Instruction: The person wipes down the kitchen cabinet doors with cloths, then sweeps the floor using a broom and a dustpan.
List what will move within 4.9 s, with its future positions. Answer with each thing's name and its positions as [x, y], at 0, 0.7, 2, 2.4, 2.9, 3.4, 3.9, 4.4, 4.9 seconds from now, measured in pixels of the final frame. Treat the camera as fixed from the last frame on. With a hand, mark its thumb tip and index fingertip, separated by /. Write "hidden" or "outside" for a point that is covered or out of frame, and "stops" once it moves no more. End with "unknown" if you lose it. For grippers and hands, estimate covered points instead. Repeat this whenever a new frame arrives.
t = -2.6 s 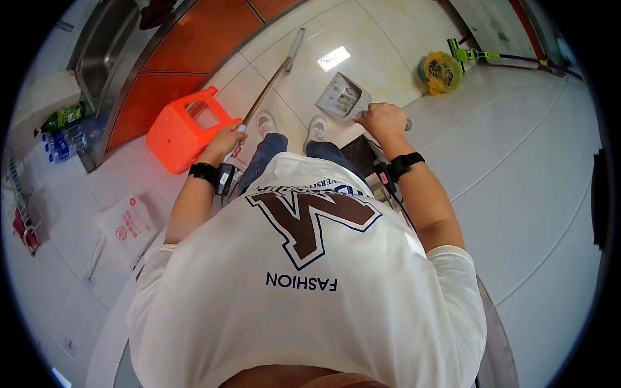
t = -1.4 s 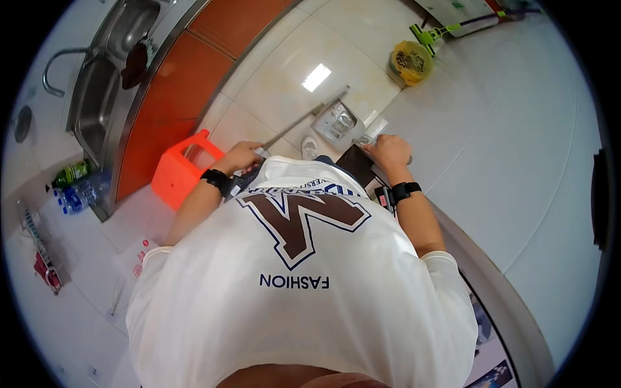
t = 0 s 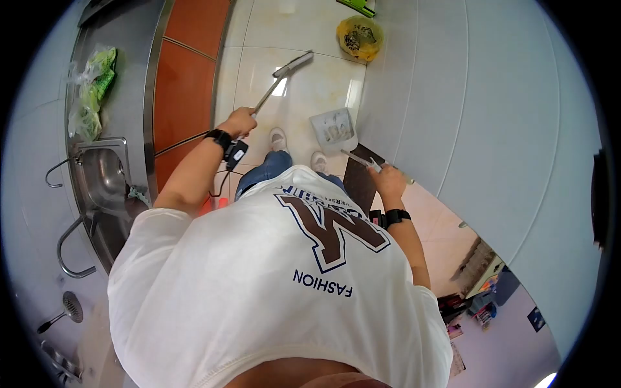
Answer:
long-handled broom: [276, 83] [239, 95] outside outside outside outside outside outside [302, 36]
gray long-handled dustpan: [334, 130] [315, 107] outside outside outside outside outside outside [364, 33]
left hand: [253, 124]/[256, 113] [216, 156]/[218, 141] [243, 23]/[240, 21] [231, 7]/[233, 7] outside outside outside [228, 12]/[239, 10] [247, 62]/[248, 58]
right hand: [370, 169]/[382, 169] [379, 143]/[393, 143] [351, 12]/[365, 19] outside/[338, 6] outside/[341, 1] [333, 6]/[347, 14] [343, 23]/[357, 35] [352, 24]/[362, 38] [375, 53]/[382, 59]

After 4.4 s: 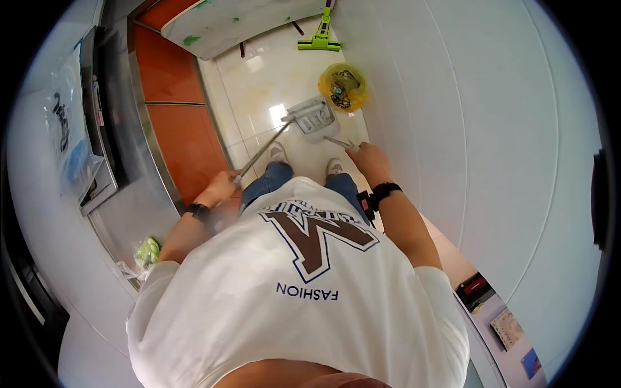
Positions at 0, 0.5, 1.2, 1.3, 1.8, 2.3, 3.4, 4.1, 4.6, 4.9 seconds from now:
long-handled broom: [274, 139] [308, 167] [313, 167] [315, 163] [336, 144] [315, 180] [310, 175] [287, 185] [256, 156] [220, 143]
gray long-handled dustpan: [315, 119] [362, 150] [396, 152] [394, 157] [396, 156] [392, 158] [371, 163] [365, 160] [342, 143] [331, 133]
trash bin with yellow liner: [343, 86] [343, 86] [343, 86] [343, 86] [393, 112] [362, 126] [339, 105] [326, 105] [295, 86] [291, 68]
left hand: [237, 188]/[240, 172] [282, 224]/[277, 212] [296, 240]/[287, 223] [295, 241]/[286, 224] [305, 242]/[304, 222] [299, 261]/[297, 243] [301, 244]/[299, 223] [292, 259]/[285, 241] [254, 241]/[248, 226] [218, 236]/[212, 217]
right hand: [349, 150]/[362, 153] [378, 168]/[385, 164] [401, 189]/[407, 184] [403, 196]/[409, 192] [408, 187]/[415, 185] [408, 185]/[413, 183] [405, 184]/[413, 182] [405, 184]/[414, 179] [404, 182]/[414, 178] [409, 181]/[417, 172]

